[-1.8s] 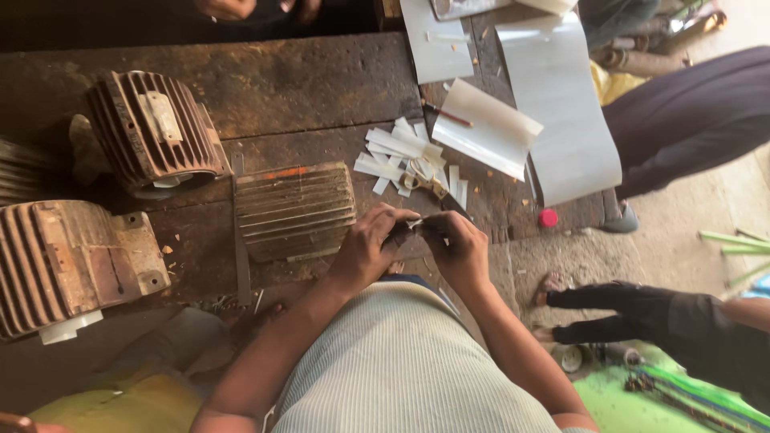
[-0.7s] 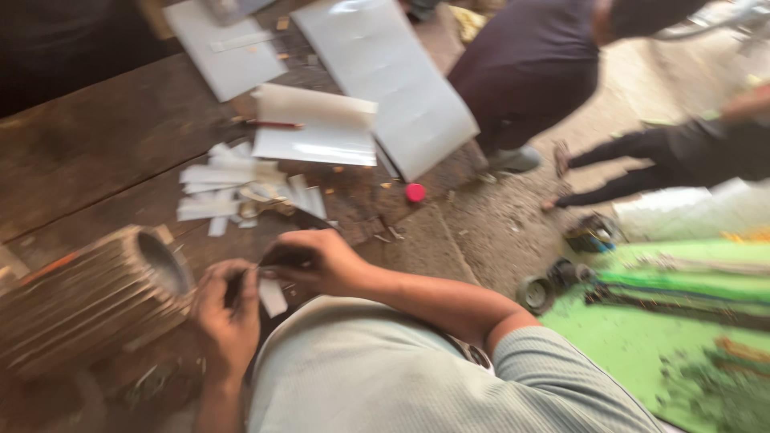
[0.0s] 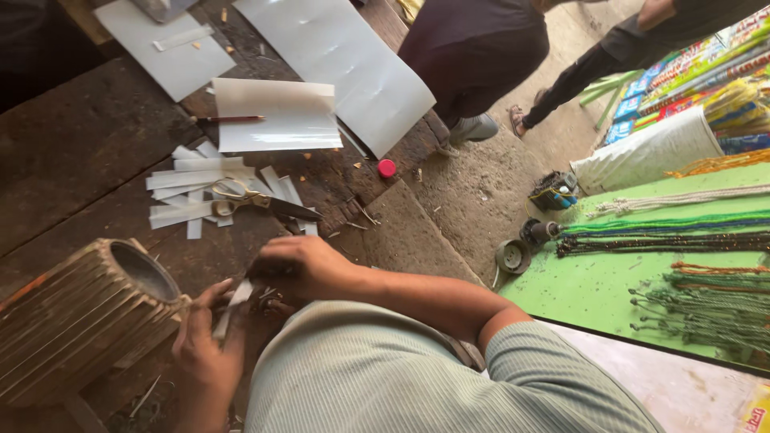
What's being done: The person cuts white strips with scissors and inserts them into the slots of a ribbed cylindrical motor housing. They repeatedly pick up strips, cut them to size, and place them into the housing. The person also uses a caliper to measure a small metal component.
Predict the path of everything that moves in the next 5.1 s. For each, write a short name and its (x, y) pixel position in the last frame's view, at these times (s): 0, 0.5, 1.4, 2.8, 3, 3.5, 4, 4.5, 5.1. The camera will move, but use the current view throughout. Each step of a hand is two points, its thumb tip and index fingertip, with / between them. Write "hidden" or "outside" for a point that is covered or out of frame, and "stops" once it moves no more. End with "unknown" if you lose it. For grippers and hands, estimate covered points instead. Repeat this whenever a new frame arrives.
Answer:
brass-handled scissors: (261, 201) (261, 201) (261, 201) (281, 217) (264, 209) (294, 216) (258, 220) (280, 219) (272, 167)
white insulation strip: (233, 308) (214, 336) (250, 315) (186, 263) (179, 278) (224, 268) (185, 257) (189, 252) (202, 209)
left hand: (238, 307)/(221, 288) (207, 333)/(201, 323) (232, 300)/(229, 292) (227, 266)/(222, 252) (216, 255)/(224, 240) (211, 263)/(207, 261) (228, 254)/(224, 247) (229, 258)/(224, 244) (205, 223)/(195, 212)
right hand: (262, 287)/(254, 272) (231, 343)/(214, 328) (253, 293)/(247, 284) (226, 233)/(213, 226) (220, 233)/(227, 222) (231, 247)/(232, 240) (227, 239)/(220, 226) (237, 227)/(229, 220) (228, 226)/(204, 199)

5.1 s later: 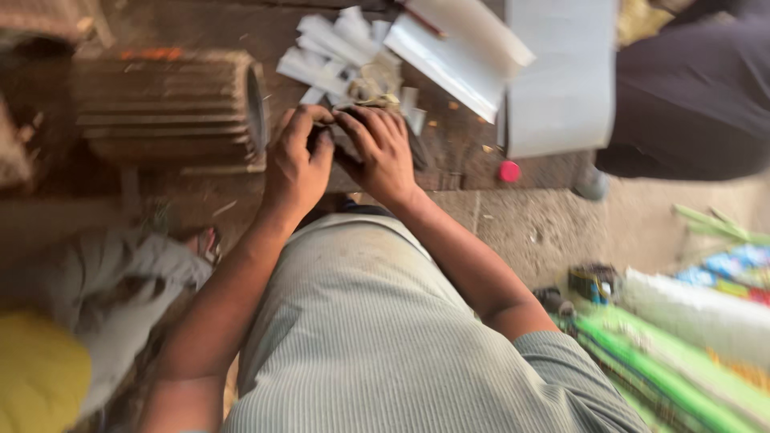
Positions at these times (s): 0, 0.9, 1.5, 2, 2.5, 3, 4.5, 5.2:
ribbed cylindrical motor housing with orange mark: (168, 108) (168, 108) (168, 108) (208, 127) (225, 114) (234, 86) (255, 110) (198, 107)
white insulation strip: (330, 118) (295, 100) (277, 90) hidden hidden hidden hidden hidden
left hand: (323, 133)/(323, 118) (265, 198)/(251, 190) (269, 202)/(257, 192) (245, 205)/(234, 198) (175, 201)/(165, 196) (98, 133)/(78, 115) (114, 125)/(113, 102) (268, 139)/(207, 90)
right hand: (338, 147)/(339, 112) (267, 94)/(262, 71) (282, 104)/(276, 72) (274, 97)/(266, 76) (265, 93)/(252, 83) (279, 84)/(293, 79) (278, 95)/(276, 91) (317, 83)/(326, 75)

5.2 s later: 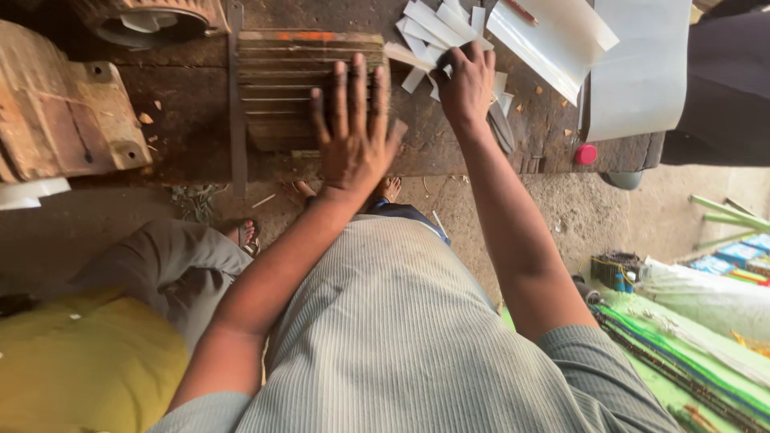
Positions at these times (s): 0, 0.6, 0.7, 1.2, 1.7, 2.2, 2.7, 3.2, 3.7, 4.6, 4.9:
ribbed cylindrical motor housing with orange mark: (310, 91) (280, 96) stops
brass-handled scissors: (497, 118) (497, 118) (497, 118) (497, 118) (497, 118) (497, 118) (497, 118) (497, 118) (497, 118) (460, 125) (453, 141)
white insulation strip: (409, 57) (446, 132) (459, 183) (486, 179) (466, 186) (441, 185) (403, 189) (411, 199) (416, 205) (405, 121) (401, 117)
left hand: (404, 120)/(375, 70) (401, 158)/(390, 128) (438, 175)/(430, 156) (473, 183)/(477, 172) (469, 156)/(469, 145) (442, 174)/(438, 165) (394, 195)/(393, 168) (409, 193)/(410, 184) (426, 193)/(422, 183) (431, 148)/(441, 124) (430, 153)/(430, 137)
right hand: (431, 67)/(441, 59) (482, 119)/(484, 116) (478, 160)/(474, 148) (492, 192)/(494, 180) (483, 163)/(488, 149) (450, 179)/(454, 170) (439, 189)/(442, 171) (420, 205)/(424, 196) (433, 193)/(437, 187) (467, 96)/(467, 87) (447, 134)/(449, 116)

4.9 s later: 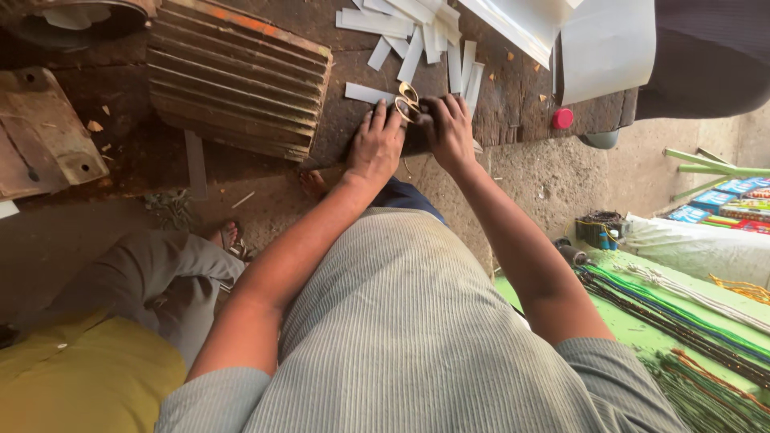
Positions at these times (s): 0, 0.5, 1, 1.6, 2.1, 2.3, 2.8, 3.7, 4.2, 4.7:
brass-handled scissors: (427, 115) (427, 115) (440, 114) (458, 119) (457, 112) (431, 101) (437, 115) (442, 78) stops
white insulation strip: (371, 95) (377, 94) (375, 92) (421, 123) (361, 83) (373, 94) (373, 94) (390, 136) hidden hidden
left hand: (404, 129)/(403, 113) (397, 127)/(410, 101) (405, 119)/(412, 102) (423, 141)/(411, 129) (418, 83)/(406, 90) (409, 114)/(410, 104) (399, 125)/(406, 106) (366, 138)/(368, 129) (307, 184)/(298, 177) (299, 183)/(290, 176)
right hand: (419, 107)/(420, 89) (420, 108)/(424, 94) (425, 99)/(422, 86) (429, 112)/(430, 103) (438, 91)/(447, 85) (417, 96)/(425, 89) (425, 103)/(423, 90) (385, 144)/(381, 119) (320, 114)/(320, 96) (312, 117)/(320, 81)

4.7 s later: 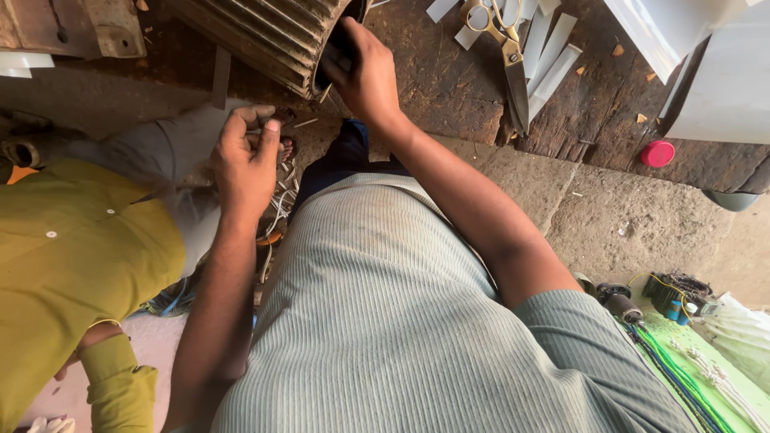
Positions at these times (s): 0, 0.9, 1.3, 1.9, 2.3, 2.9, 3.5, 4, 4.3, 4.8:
ribbed cylindrical motor housing with orange mark: (271, 36) (271, 36) (271, 36) (271, 36) (269, 27) (251, 2) outside stops
white insulation strip: hidden hidden hidden hidden hidden hidden (409, 22) (379, 16) outside (399, 113)
left hand: (275, 124)/(270, 114) (278, 117)/(273, 107) (258, 105)/(253, 97) (191, 42)/(172, 26) outside outside/(168, 6) outside (296, 115)/(323, 91) (371, 26)/(390, 7) (388, 110)/(394, 94)
right hand: (324, 56)/(344, 16) (332, 73)/(344, 46) (328, 68)/(338, 32) (323, 61)/(328, 29) (318, 62)/(324, 31) (321, 80)/(311, 55) (365, 87)/(385, 58) (402, 90)/(403, 88) (395, 96)/(405, 76) (413, 127)/(414, 106)

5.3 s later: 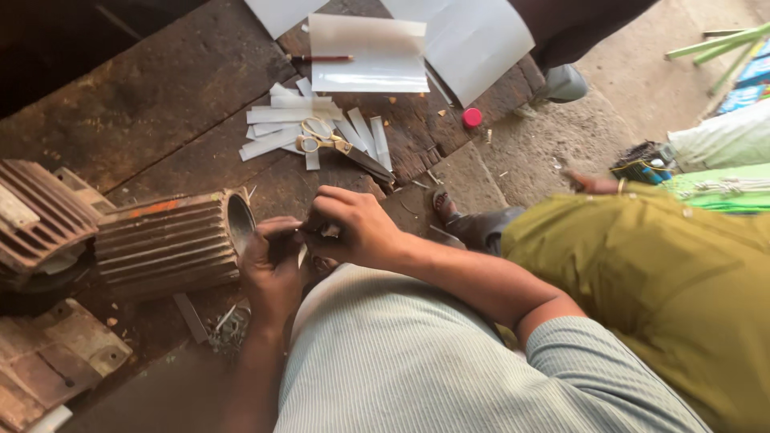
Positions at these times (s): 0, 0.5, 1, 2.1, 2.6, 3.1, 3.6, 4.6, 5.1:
brass-handled scissors: (340, 147) (340, 147) (340, 147) (340, 147) (340, 147) (347, 194) (327, 172) (340, 171) (325, 195)
white insulation strip: (302, 250) (312, 273) (277, 264) (318, 280) (252, 207) (280, 198) (275, 199) (261, 193) (276, 197)
left hand: (302, 234)/(296, 226) (301, 248)/(299, 242) (274, 264)/(251, 258) (309, 266)/(304, 257) (298, 174)/(297, 176) (310, 219)/(307, 197) (311, 203)/(313, 191) (295, 174)/(296, 176) (300, 219)/(303, 201)
right hand: (307, 242)/(311, 224) (317, 255)/(315, 242) (310, 258)/(301, 241) (329, 259)/(329, 249) (312, 169)/(316, 148) (318, 193)/(314, 178) (318, 179)/(312, 170) (318, 177)/(326, 160) (321, 197)/(314, 187)

